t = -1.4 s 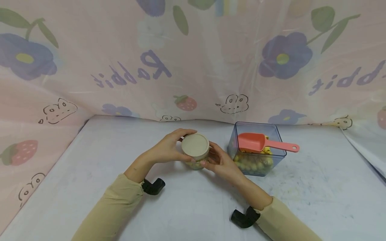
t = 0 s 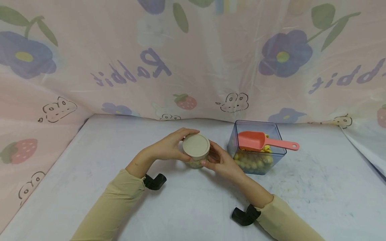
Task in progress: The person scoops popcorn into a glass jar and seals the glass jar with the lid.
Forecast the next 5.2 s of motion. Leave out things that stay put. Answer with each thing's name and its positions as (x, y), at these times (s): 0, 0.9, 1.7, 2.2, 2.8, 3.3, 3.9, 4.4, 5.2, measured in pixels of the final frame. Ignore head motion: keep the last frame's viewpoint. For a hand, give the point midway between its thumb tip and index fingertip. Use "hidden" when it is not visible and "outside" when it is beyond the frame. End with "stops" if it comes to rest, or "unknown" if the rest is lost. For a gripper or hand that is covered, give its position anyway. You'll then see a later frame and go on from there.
right hand: (205, 152) (206, 147) (203, 141) (201, 144) stops

